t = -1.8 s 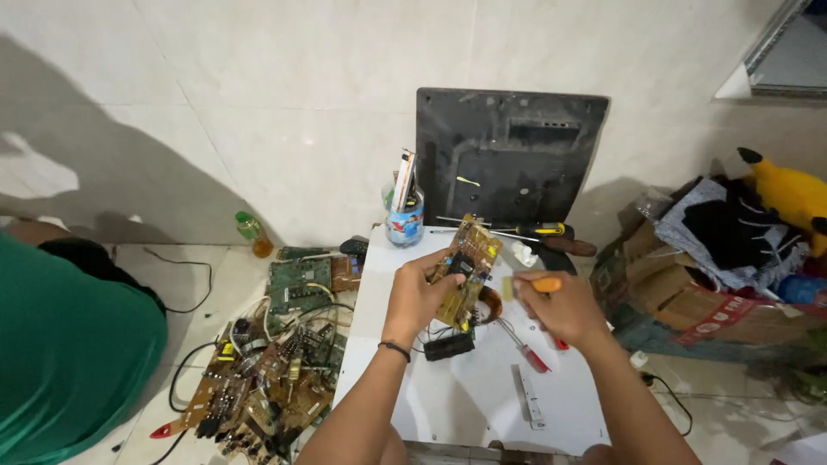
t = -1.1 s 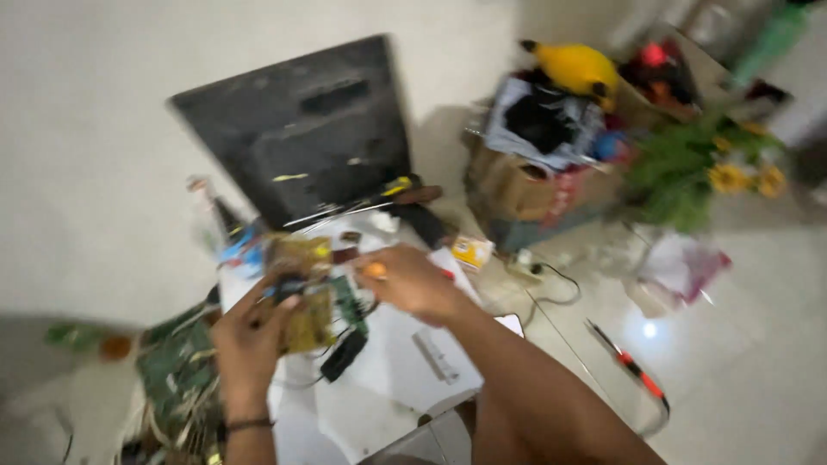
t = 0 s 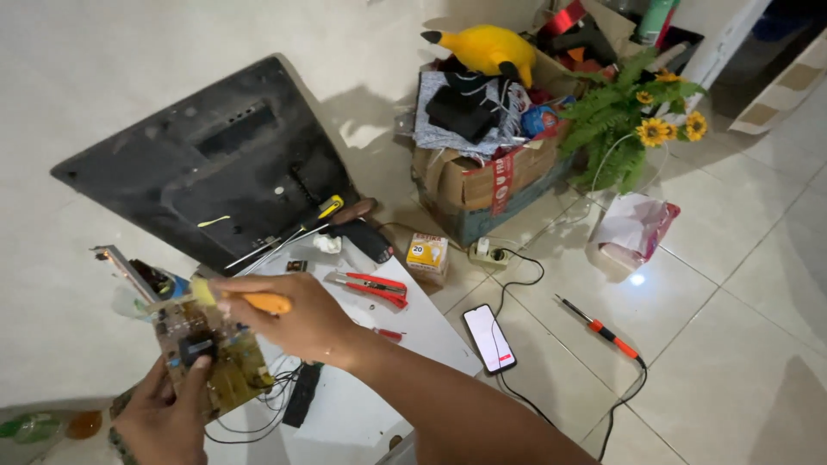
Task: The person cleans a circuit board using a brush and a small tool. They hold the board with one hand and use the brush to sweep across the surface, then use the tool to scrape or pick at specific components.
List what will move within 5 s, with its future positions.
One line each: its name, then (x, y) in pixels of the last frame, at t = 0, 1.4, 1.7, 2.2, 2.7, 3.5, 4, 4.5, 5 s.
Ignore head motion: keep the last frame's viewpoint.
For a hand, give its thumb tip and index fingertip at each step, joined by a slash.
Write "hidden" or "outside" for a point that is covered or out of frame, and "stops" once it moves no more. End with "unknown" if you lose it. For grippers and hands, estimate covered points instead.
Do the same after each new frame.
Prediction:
yellow-brown circuit board: (211, 354) (193, 361) (188, 360) (202, 349) (208, 343) (204, 367) (200, 376) (210, 366) (204, 364)
orange-handled paintbrush: (242, 298) (244, 393) (240, 407) (248, 418) (241, 370) (256, 328) (282, 333) (267, 380) (260, 350)
left hand: (205, 360)/(167, 355) (151, 376)/(162, 359) (147, 380)/(165, 356) (161, 371)/(176, 349) (178, 362)/(184, 350) (162, 389)/(174, 365) (149, 400)/(165, 375) (169, 385)/(176, 361) (157, 387)/(167, 365)
right hand: (228, 303)/(212, 286) (220, 412)/(228, 399) (218, 419)/(235, 428) (225, 432)/(250, 437) (219, 387)/(217, 371) (247, 334)/(245, 309) (251, 342)/(275, 345) (246, 385)/(273, 403) (236, 365)/(259, 366)

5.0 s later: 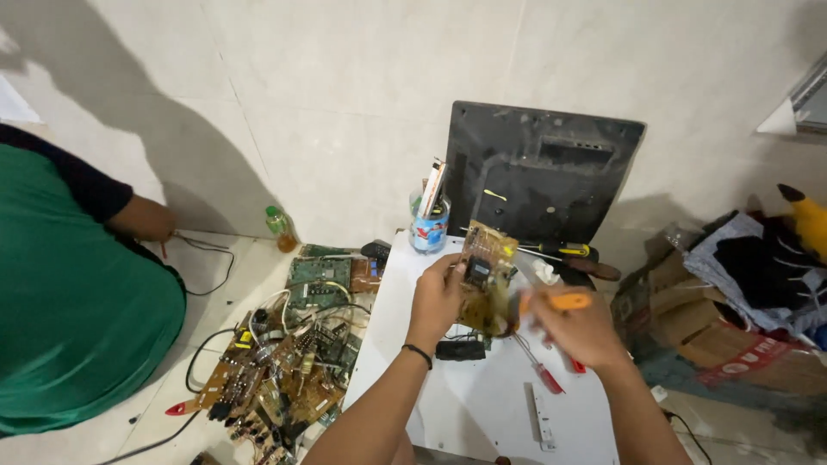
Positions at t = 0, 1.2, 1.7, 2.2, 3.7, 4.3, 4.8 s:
yellow-brown circuit board: (485, 276) (485, 274) (498, 280) (503, 278) (506, 281) (507, 283) (496, 299)
orange-handled paintbrush: (543, 301) (575, 287) (569, 304) (573, 303) (576, 299) (580, 293) (566, 297)
left hand: (457, 264)/(460, 257) (449, 258)/(456, 253) (455, 261)/(472, 252) (462, 258)/(480, 255) (497, 274)/(481, 254) (501, 278)/(486, 258) (510, 272)/(462, 248)
right hand: (526, 296)/(524, 310) (572, 268)/(554, 278) (534, 285)/(532, 290) (534, 277)/(536, 276) (547, 281)/(546, 309) (540, 273)/(540, 282) (526, 277)/(524, 288)

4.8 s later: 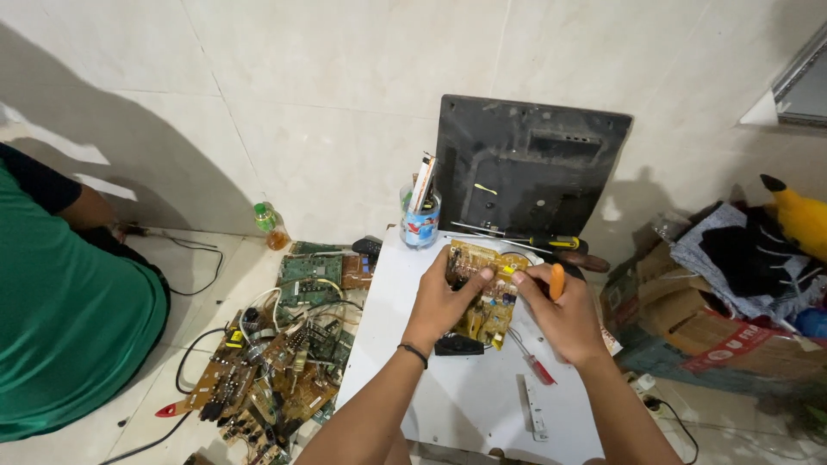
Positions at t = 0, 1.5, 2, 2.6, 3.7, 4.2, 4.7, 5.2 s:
left hand: (502, 264)/(454, 241) (493, 274)/(482, 269) (494, 277)/(482, 272) (494, 279)/(482, 270) (493, 279)/(481, 270) (496, 280)/(482, 269) (481, 265)/(473, 264) (480, 268)/(477, 267)
right hand: (517, 270)/(516, 281) (518, 287)/(525, 282) (522, 288)/(525, 285) (524, 287)/(529, 281) (531, 287)/(527, 284) (522, 287)/(529, 282) (516, 272)/(516, 262) (514, 270)/(512, 264)

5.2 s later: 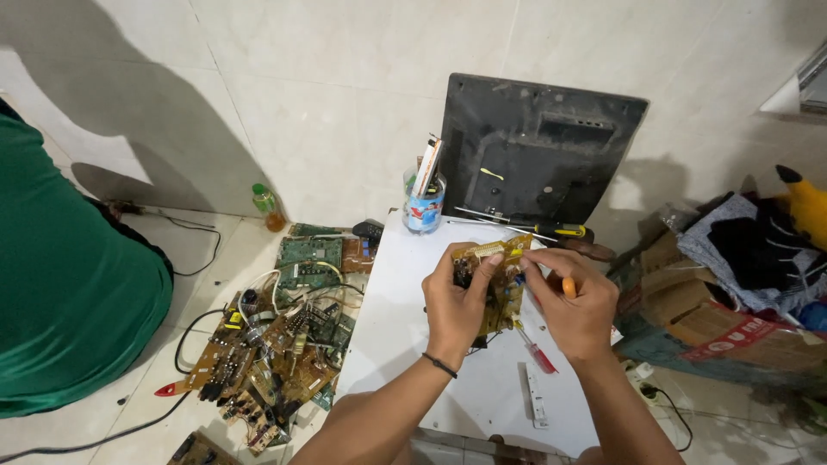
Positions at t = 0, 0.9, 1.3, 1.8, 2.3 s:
yellow-brown circuit board: (499, 282) (482, 280) stops
orange-handled paintbrush: (570, 289) (591, 264) (554, 294) (552, 283) (551, 279)
left hand: (490, 259)/(487, 257) (476, 240)/(456, 227) (474, 233)/(441, 221) (469, 238)/(450, 224) (472, 238)/(455, 229)
right hand: (525, 261)/(524, 254) (603, 253)/(570, 234) (548, 271)/(523, 279) (542, 270)/(531, 308) (539, 269)/(522, 273)

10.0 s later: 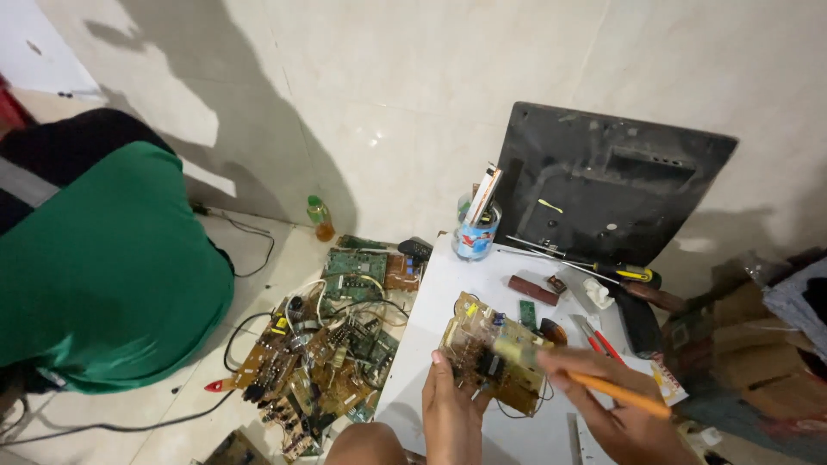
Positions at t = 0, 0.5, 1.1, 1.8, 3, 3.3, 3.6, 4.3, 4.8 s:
yellow-brown circuit board: (491, 353) (486, 349) (487, 355) (481, 361) (489, 367) (487, 367) stops
orange-handled paintbrush: (580, 376) (572, 384) (631, 347) (578, 365) (600, 372) (600, 381) (604, 379) (605, 382) (578, 393)
left hand: (434, 354)/(442, 354) (424, 356)/(425, 362) (416, 354)/(433, 355) (401, 359)/(422, 398) (450, 356)/(409, 372) (445, 357)/(406, 372) (445, 359)/(406, 373) (442, 365)/(406, 372) (442, 358)/(405, 369)
right hand: (552, 384)/(533, 364) (551, 391)/(532, 378) (606, 348)/(592, 354) (559, 363)/(545, 347) (563, 383)/(551, 362) (557, 395)/(544, 361) (553, 400)/(540, 371) (551, 403)/(546, 377) (548, 396)/(540, 356)

